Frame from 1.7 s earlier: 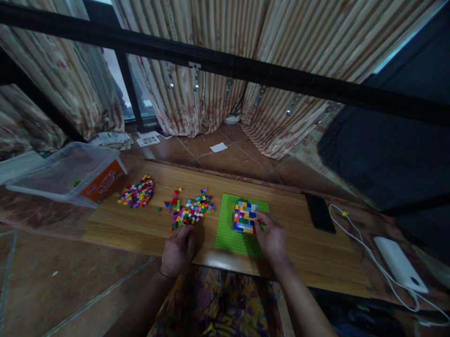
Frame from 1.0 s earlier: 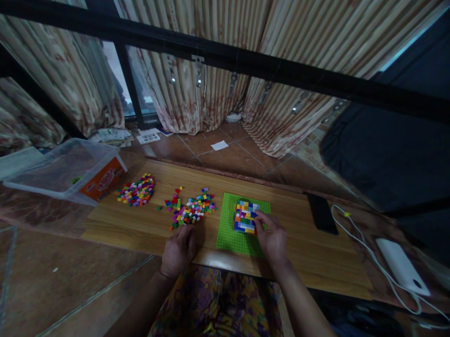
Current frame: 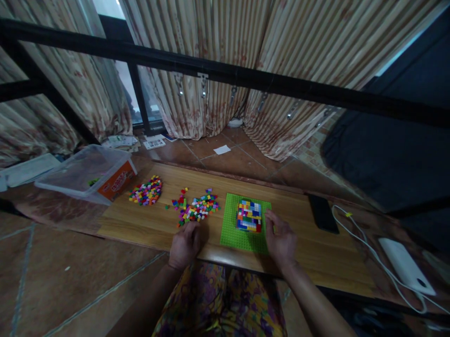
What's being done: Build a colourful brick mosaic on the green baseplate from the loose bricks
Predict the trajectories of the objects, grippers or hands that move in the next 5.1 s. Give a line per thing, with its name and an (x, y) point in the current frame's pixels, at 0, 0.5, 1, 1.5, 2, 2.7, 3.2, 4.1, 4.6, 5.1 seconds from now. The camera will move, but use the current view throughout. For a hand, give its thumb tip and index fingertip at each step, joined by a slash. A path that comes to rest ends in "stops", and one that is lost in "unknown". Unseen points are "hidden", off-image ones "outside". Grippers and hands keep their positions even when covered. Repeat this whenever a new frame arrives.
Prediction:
small white brick: hidden hidden (207, 216) (249, 219) (253, 213) (254, 215) (254, 214) hidden hidden hidden
small pale pink brick: hidden hidden hidden hidden hidden hidden hidden hidden (202, 217) (242, 222)
right hand: (269, 220)/(265, 213) (210, 221)/(203, 218) (209, 220)/(203, 222) (252, 221)/(244, 221) (257, 217)/(249, 209) (258, 223)/(251, 214) (260, 223)/(253, 213) (211, 229)/(206, 225) (204, 220)/(202, 221) (247, 227)/(239, 222)

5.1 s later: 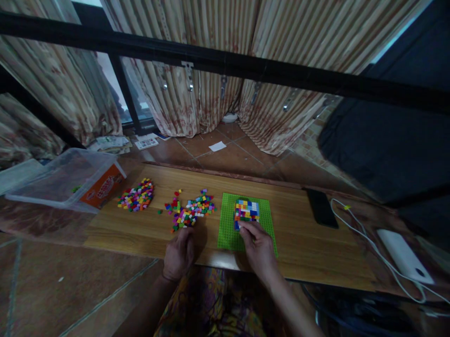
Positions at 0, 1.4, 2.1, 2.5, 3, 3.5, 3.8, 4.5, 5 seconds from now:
small pale pink brick: (240, 224) (253, 213) (252, 214) hidden hidden hidden hidden hidden hidden
small light green brick: hidden hidden hidden hidden hidden hidden hidden (208, 215) (263, 224)
right hand: (245, 229)/(237, 224) (259, 220)/(251, 214) (260, 228)/(251, 218) (261, 233)/(253, 221) (217, 248)/(208, 247) (209, 216)/(205, 216) (208, 222)/(203, 223) (212, 219)/(208, 218) (264, 227)/(262, 223)

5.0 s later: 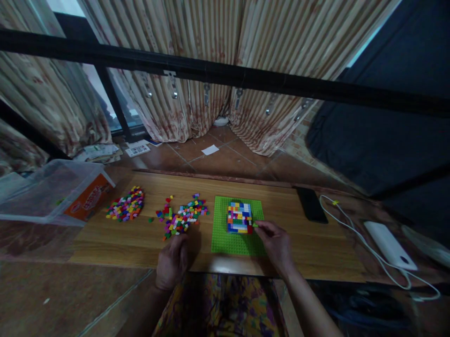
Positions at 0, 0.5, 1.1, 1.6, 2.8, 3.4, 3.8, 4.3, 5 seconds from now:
small light green brick: (255, 225) (248, 219) (247, 218) (247, 218) hidden hidden hidden hidden hidden
small pink brick: hidden hidden hidden hidden hidden hidden (194, 204) (256, 230) (249, 220)
right hand: (256, 228)/(254, 225) (252, 222)/(249, 221) (250, 222)/(249, 221) (248, 219)/(249, 218) (208, 216)/(201, 213) (197, 198)/(191, 200) (196, 208)/(189, 207) (258, 228)/(254, 227) (253, 225)/(250, 224)

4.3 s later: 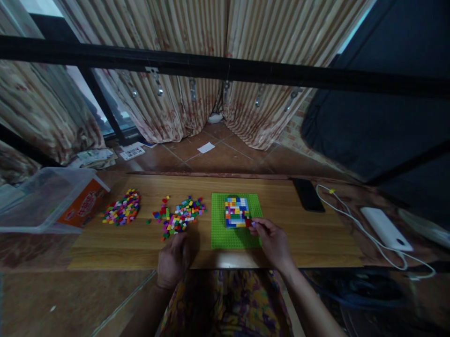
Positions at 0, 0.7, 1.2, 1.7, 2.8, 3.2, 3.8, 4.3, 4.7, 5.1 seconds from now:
small pink brick: (254, 224) (247, 214) (246, 214) (245, 214) (246, 214) hidden hidden hidden hidden hidden
small dark green brick: hidden hidden hidden hidden hidden hidden hidden (169, 240) (208, 262) (238, 244)
left hand: (185, 242)/(189, 237) (186, 242)/(189, 237) (185, 242)/(188, 237) (186, 242)/(189, 237) (186, 242)/(189, 238) (185, 241)/(189, 238) (159, 254)/(156, 244) (167, 246)/(170, 243) (210, 273)/(213, 265) (196, 249)/(202, 246)
right hand: (255, 222)/(252, 221) (251, 219)/(248, 219) (250, 219)/(245, 219) (253, 222)/(243, 219) (253, 223)/(243, 218) (259, 223)/(252, 215) (279, 233)/(276, 227) (267, 237)/(265, 232) (206, 268)/(203, 261) (241, 249)/(238, 240)

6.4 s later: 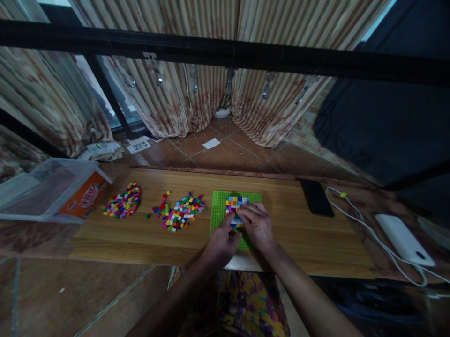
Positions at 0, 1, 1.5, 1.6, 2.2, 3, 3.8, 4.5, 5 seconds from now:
small blue brick: hidden hidden hidden hidden hidden hidden (199, 213) (231, 211) (233, 210)
left hand: (239, 234)/(236, 216) (242, 234)/(236, 214) (242, 234)/(237, 214) (242, 233)/(238, 215) (242, 232)/(238, 216) (214, 244)/(214, 227) (191, 238)/(193, 228) (227, 238)/(227, 220) (237, 234)/(235, 216)
right hand: (239, 213)/(234, 216) (242, 213)/(235, 211) (243, 211)/(237, 208) (242, 211)/(236, 210) (241, 210)/(240, 204) (237, 222)/(233, 219) (204, 214)/(200, 215) (237, 213)/(229, 213) (238, 213)/(231, 212)

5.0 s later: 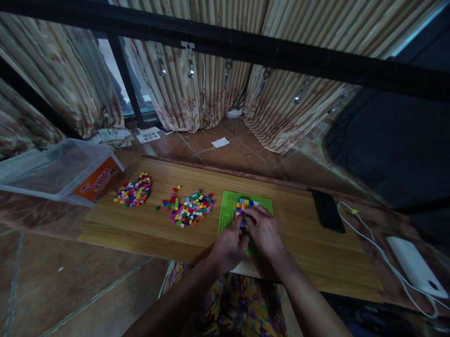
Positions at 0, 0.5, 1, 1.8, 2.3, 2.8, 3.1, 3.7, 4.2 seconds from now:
small lavender brick: hidden hidden hidden hidden (208, 210) (208, 225) (221, 239) (244, 213) (242, 214)
left hand: (246, 237)/(244, 218) (247, 238)/(245, 218) (247, 237)/(243, 217) (199, 232)/(201, 221) (197, 232)/(202, 224) (204, 229)/(206, 227) (223, 238)/(222, 246) (236, 230)/(237, 222) (239, 232)/(242, 217)
right hand: (249, 216)/(242, 214) (252, 219)/(243, 217) (252, 222)/(244, 220) (220, 223)/(212, 220) (209, 215)/(206, 214) (210, 226)/(207, 224) (223, 244)/(218, 239) (247, 218)/(244, 213) (245, 219)/(243, 213)

